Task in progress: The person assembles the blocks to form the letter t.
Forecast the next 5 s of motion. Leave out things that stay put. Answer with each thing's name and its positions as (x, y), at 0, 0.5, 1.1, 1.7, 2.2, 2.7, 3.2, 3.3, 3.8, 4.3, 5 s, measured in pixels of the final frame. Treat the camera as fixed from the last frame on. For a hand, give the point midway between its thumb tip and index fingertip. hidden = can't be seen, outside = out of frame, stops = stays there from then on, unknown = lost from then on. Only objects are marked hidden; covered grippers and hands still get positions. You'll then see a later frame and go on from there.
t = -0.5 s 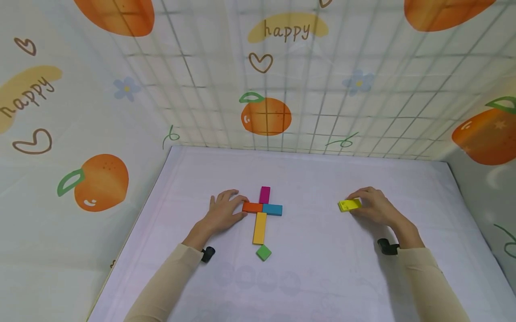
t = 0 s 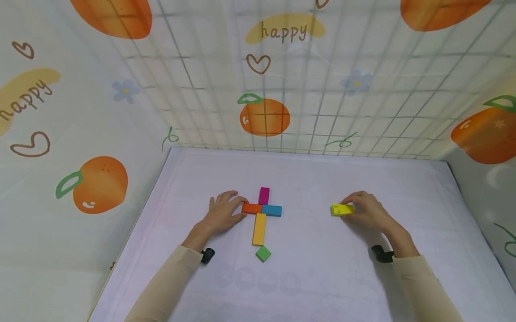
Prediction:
yellow rectangular block: (342, 209) (339, 214) (326, 221) (317, 228) (310, 230) (299, 239) (290, 248) (289, 250) (284, 258) stops
right hand: (341, 211) (338, 216) (325, 224) (315, 229) (308, 233) (297, 242) (289, 251) (287, 253) (282, 260) stops

